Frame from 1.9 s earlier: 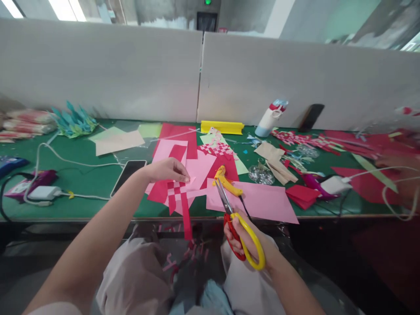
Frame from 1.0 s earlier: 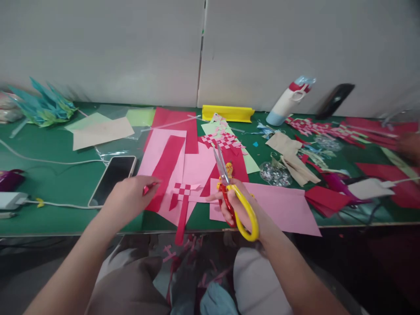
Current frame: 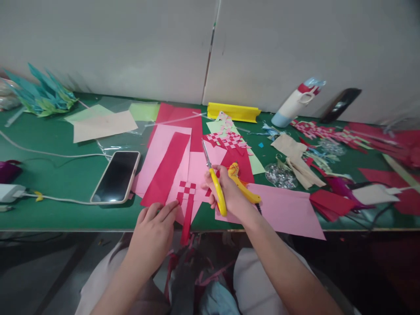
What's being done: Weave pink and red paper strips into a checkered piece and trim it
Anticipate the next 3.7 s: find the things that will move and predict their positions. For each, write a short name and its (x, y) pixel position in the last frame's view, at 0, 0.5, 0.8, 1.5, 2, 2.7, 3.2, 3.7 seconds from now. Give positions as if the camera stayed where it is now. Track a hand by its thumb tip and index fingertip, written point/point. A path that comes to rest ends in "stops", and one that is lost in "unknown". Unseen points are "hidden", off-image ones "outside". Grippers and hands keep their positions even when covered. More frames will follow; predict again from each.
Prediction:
yellow and red scissors: (214, 179) (244, 195) (258, 232) (249, 265) (241, 249) (226, 273) (217, 287) hidden
pink and red woven paper piece: (188, 191) (188, 191) (187, 191) (182, 204) (183, 205) (183, 213) stops
left hand: (170, 221)/(180, 208) (181, 234)/(184, 250) (190, 229)/(196, 238) (182, 251)/(189, 254) (186, 234)/(193, 238) (186, 252)/(193, 264) stops
right hand: (203, 176)/(208, 168) (244, 188)/(230, 199) (250, 226)/(243, 227) (248, 282)/(242, 259) (238, 266)/(236, 247) unknown

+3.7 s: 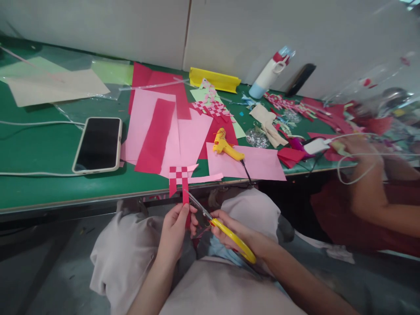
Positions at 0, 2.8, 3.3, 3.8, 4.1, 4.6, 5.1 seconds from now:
yellow and red scissors: hidden hidden hidden hidden (228, 211) (224, 204) (224, 196)
pink and red woven paper piece: (180, 177) (186, 174) (191, 175) (191, 176) (189, 176) (183, 177) (182, 178)
left hand: (191, 203)/(195, 212) (197, 199)/(200, 210) (198, 201)/(202, 213) (197, 202)/(200, 214) (195, 203)/(198, 215) (189, 205)/(192, 219) (188, 205)/(191, 220)

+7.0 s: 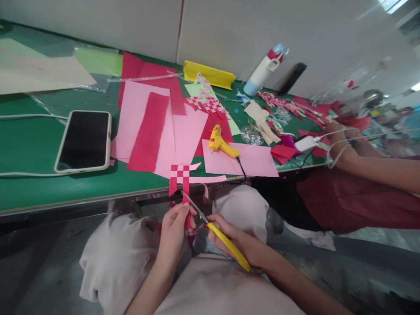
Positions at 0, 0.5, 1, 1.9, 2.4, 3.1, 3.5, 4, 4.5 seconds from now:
yellow and red scissors: hidden hidden (220, 220) (226, 190) (218, 187) (213, 185) stops
left hand: (191, 203)/(194, 215) (191, 202)/(194, 215) (190, 203)/(193, 216) (185, 202)/(189, 216) (181, 203)/(187, 216) stops

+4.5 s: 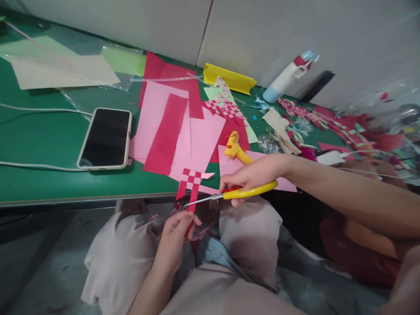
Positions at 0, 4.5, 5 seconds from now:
yellow and red scissors: (228, 195) (241, 216) (237, 216)
pink and red woven paper piece: (192, 179) (183, 175) (183, 176)
left hand: (194, 210)/(199, 224) (198, 201)/(195, 208) (196, 202)/(194, 208)
right hand: (236, 207)/(226, 199) (244, 231)/(228, 213) (237, 229)/(225, 213)

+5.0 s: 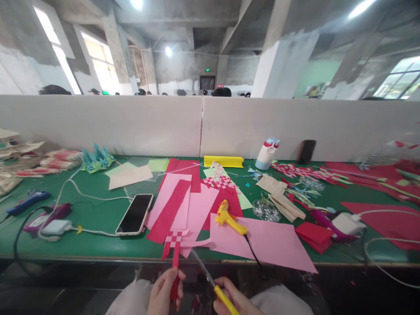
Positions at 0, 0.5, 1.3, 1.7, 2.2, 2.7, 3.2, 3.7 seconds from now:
yellow and red scissors: (219, 290) (219, 292) (219, 292) (219, 293) (219, 293) (226, 294) (208, 282) (213, 275)
left hand: (179, 265)/(183, 277) (180, 266)/(183, 277) (178, 266)/(181, 278) (178, 266)/(182, 278) (179, 265)/(182, 278) (176, 268)/(181, 281) (175, 268)/(179, 284) (168, 271)/(173, 288)

